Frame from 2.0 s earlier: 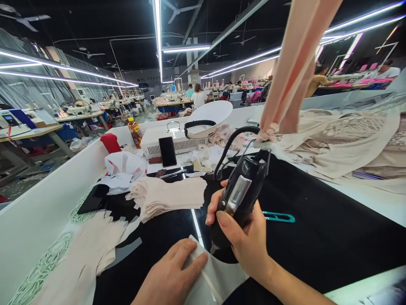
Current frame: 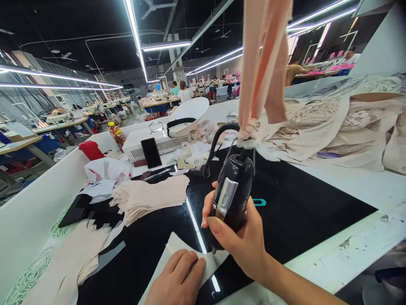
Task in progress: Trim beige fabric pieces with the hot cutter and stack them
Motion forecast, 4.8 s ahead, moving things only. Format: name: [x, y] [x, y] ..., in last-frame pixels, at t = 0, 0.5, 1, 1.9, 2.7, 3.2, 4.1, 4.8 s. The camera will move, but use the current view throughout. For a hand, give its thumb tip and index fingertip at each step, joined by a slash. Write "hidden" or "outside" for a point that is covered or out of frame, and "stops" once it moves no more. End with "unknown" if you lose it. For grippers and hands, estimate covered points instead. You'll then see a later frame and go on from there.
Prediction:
black handheld hot cutter: [232, 198] [238, 207] [233, 202] [219, 202] [202, 201] [197, 200] [219, 179] [210, 169]
beige fabric piece: [178, 269] [178, 271] [178, 273] [177, 272] [173, 275] [173, 275] [199, 268] [138, 256]
left hand: [193, 269]/[203, 262] [191, 267]/[208, 261] [189, 269]/[209, 261] [189, 273]/[211, 261] [192, 272]/[211, 258] [187, 273]/[211, 261] [194, 249]/[193, 260] [142, 205]/[144, 198]
right hand: [201, 211]/[224, 208] [217, 225]/[223, 213] [210, 215]/[217, 208] [196, 215]/[213, 207] [184, 215]/[201, 204] [181, 212]/[196, 200] [228, 184]/[247, 164] [150, 262]/[158, 239]

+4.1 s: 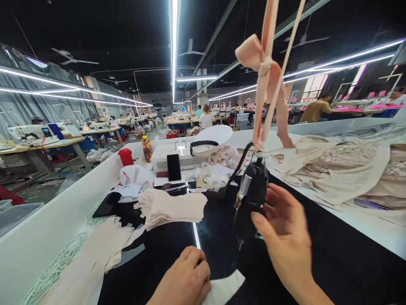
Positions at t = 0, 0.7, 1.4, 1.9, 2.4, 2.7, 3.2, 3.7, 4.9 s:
black handheld hot cutter: [250, 200] [242, 190] stops
beige fabric piece: [213, 292] [166, 256] [173, 200] [177, 206] stops
beige fabric piece: hidden hidden hidden hidden [70, 298] [70, 298] [60, 302] [146, 298] [163, 300]
left hand: [205, 273]/[205, 284] [168, 211]/[167, 206] [155, 181]/[154, 182] [160, 198]/[158, 196] [92, 250]/[89, 257] [101, 258]/[102, 262] [94, 238]/[84, 256] [158, 248]/[149, 269] [168, 250]/[156, 272]
right hand: [252, 209]/[271, 194] [168, 268]/[175, 249] [196, 189]/[200, 185] [198, 197]/[196, 190] [186, 225]/[182, 222] [181, 236]/[176, 236] [176, 251]/[173, 254] [153, 301]/outside outside

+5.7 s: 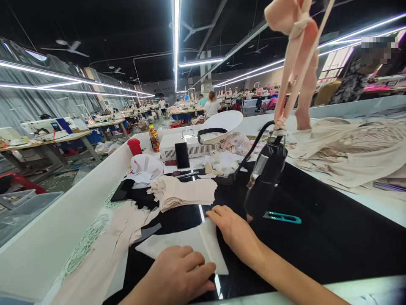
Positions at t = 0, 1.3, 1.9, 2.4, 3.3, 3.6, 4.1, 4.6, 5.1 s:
black handheld hot cutter: [264, 180] [258, 175] [287, 232] [291, 235] [292, 232] stops
beige fabric piece: [187, 246] [191, 254] [184, 251] [187, 251] [186, 253] stops
left hand: [217, 286]/[213, 268] [212, 282]/[218, 278] [220, 269]/[228, 274] [233, 272]/[235, 280] [225, 272]/[234, 285] [222, 272]/[234, 285] [231, 277]/[234, 279] stops
right hand: [218, 219]/[205, 220] [232, 185]/[245, 178] [250, 238]/[247, 217] [251, 236]/[247, 221] [249, 238]/[248, 216] [250, 239]/[248, 222] [248, 238]/[251, 227] [249, 238]/[250, 220] [249, 238]/[249, 220]

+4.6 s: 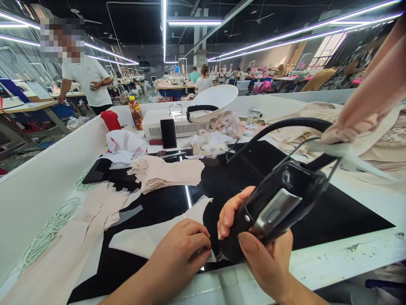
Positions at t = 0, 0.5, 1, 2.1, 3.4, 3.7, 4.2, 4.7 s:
black handheld hot cutter: [271, 210] [271, 211] [267, 210] [266, 213] [264, 178] stops
beige fabric piece: [168, 236] [168, 236] [167, 237] [167, 237] hidden [164, 249] stops
right hand: [242, 229]/[241, 206] [240, 228]/[240, 206] [241, 226]/[241, 200] [237, 226]/[239, 201] [233, 181]/[247, 177] [234, 184]/[249, 179] [237, 180]/[251, 176] [235, 182]/[249, 179]

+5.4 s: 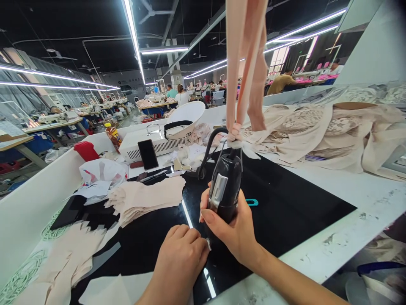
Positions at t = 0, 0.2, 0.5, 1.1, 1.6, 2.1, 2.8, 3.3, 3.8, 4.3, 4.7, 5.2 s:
black handheld hot cutter: [223, 194] [223, 194] [224, 193] [224, 194] [229, 194] [228, 194] [227, 190] [225, 191] [236, 193] [230, 197] [227, 191] [228, 192]
left hand: [204, 243]/[208, 248] [201, 243]/[205, 247] [199, 239]/[203, 248] [201, 243]/[205, 252] [204, 241]/[204, 256] [205, 242]/[205, 256] [203, 244]/[208, 251] [204, 245]/[209, 251] [203, 245]/[208, 252] [205, 245]/[208, 253] [203, 248]/[210, 250] [196, 259]/[200, 262]
right hand: [197, 206]/[213, 199] [198, 207]/[212, 199] [199, 207]/[213, 199] [199, 206]/[215, 198] [205, 206]/[215, 192] [206, 204]/[215, 192] [203, 198]/[214, 187] [203, 198]/[214, 189] [210, 202]/[222, 189] [203, 205]/[216, 193] [201, 199]/[215, 189] [202, 201]/[216, 191]

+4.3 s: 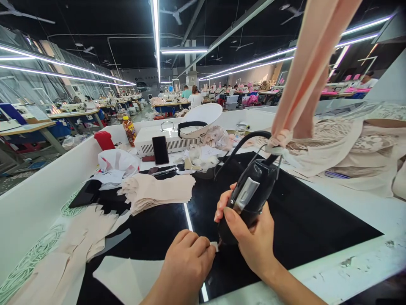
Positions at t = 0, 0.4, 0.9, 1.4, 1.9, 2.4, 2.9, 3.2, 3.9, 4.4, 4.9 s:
black handheld hot cutter: [248, 199] [245, 194] [245, 194] [246, 195] [247, 196] [248, 196] [247, 196] [238, 192] [233, 195] [243, 195] [246, 194]
left hand: [212, 245]/[214, 253] [211, 247]/[216, 250] [203, 256]/[205, 260] [202, 257]/[203, 268] [198, 257]/[202, 270] [199, 259]/[205, 271] [208, 268]/[211, 259] stops
right hand: [219, 203]/[233, 194] [217, 198]/[231, 190] [217, 199]/[232, 192] [217, 200]/[232, 193] [219, 201]/[234, 195] [218, 200]/[233, 194] [218, 200]/[232, 193] [213, 197]/[225, 192] [207, 201]/[219, 195] [215, 199]/[227, 191] [218, 199]/[230, 191]

